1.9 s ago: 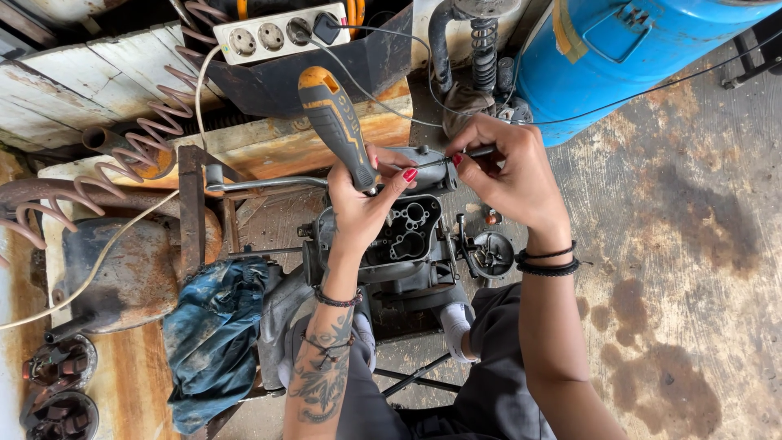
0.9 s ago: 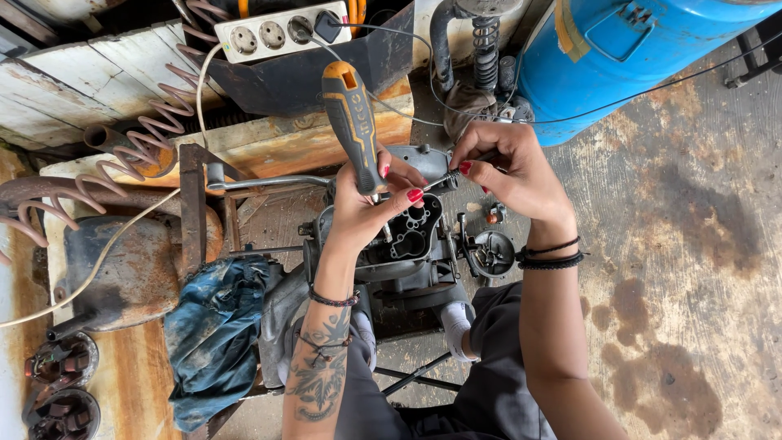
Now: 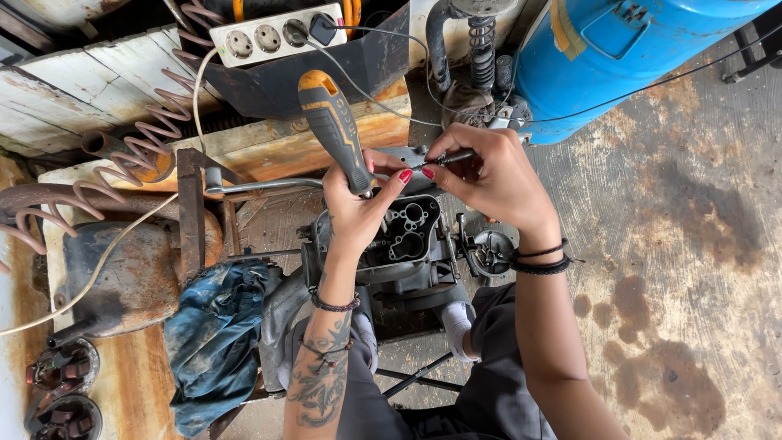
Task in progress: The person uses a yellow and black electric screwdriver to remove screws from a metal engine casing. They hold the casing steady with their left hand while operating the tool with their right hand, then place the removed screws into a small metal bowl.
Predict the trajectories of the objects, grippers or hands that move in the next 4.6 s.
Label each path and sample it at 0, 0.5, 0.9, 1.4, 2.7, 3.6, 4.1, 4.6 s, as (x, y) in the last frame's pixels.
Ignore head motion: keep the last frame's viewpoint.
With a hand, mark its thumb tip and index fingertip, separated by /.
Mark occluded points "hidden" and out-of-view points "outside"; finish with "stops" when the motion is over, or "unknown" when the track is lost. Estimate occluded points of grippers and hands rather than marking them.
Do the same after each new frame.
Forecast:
yellow and black screwdriver: (335, 128) (332, 127) (326, 127) (319, 130) (299, 135) (354, 140) (352, 170) (364, 177)
dark metal pin with spring: (440, 160) (442, 162) (437, 164) (434, 183) (515, 154) hidden hidden hidden
left hand: (407, 170)/(377, 174) (405, 169)/(375, 173) (407, 171)/(374, 172) (401, 177)/(367, 175) (385, 179)/(353, 179) (422, 181)/(387, 174) (407, 196)/(373, 187) (414, 200)/(382, 189)
right hand: (434, 174)/(430, 160) (433, 162)/(438, 163) (429, 160)/(438, 174) (429, 191)/(428, 180) (505, 133)/(503, 129) (506, 271)/(506, 269) (502, 274)/(505, 274) (497, 272)/(502, 270)

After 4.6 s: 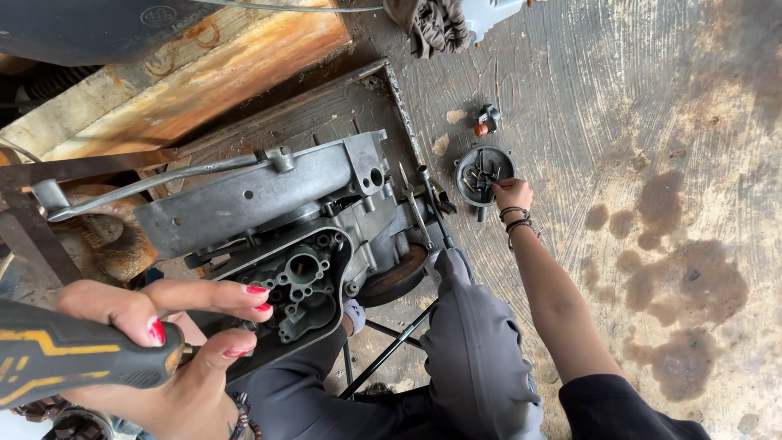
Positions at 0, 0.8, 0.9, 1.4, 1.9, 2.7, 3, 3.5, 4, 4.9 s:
yellow and black screwdriver: (67, 354) (5, 332) outside outside outside outside outside outside outside (447, 215)
small metal screw: hidden (489, 206) (479, 215) (449, 136) hidden hidden hidden hidden hidden hidden
left hand: (243, 305)/(146, 332) (238, 313)/(149, 320) (240, 320)/(150, 329) (135, 373)/(213, 311) (161, 325)/(124, 282) (67, 331)/(22, 298) (73, 323)/(25, 293) outside (206, 331)/(127, 317) (150, 369)/(64, 322)
right hand: (492, 186)/(498, 183) (496, 201)/(493, 200) (486, 208)/(482, 207) (471, 122)/(461, 117) (232, 278)/(213, 241) (256, 273)/(254, 257) (255, 272)/(258, 257) (248, 221)/(266, 225) (284, 407)/(294, 267) (452, 187)/(479, 156)

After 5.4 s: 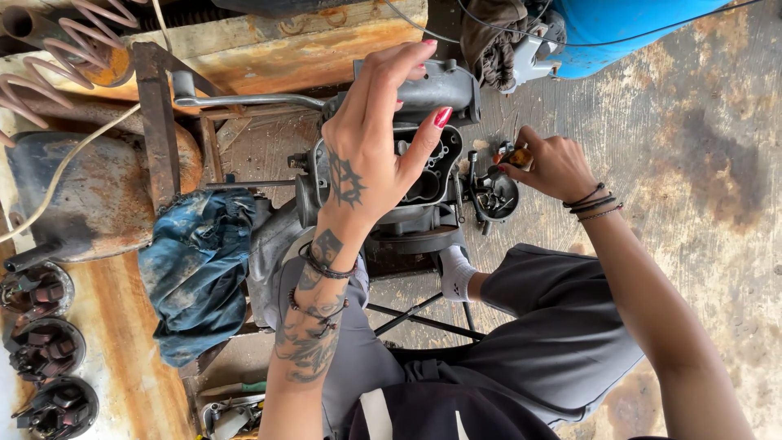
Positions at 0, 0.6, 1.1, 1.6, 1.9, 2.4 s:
yellow and black screwdriver: (513, 163) (505, 176) stops
left hand: (440, 104)/(429, 50) (441, 106)/(430, 51) (442, 105)/(428, 53) (443, 102)/(432, 48) (437, 105)/(428, 51) (426, 113)/(417, 62)
right hand: (501, 169)/(524, 147) (493, 186)/(511, 160) (491, 189)/(505, 162) (508, 152)/(524, 144) (477, 233)/(499, 226) (461, 213)/(469, 229)

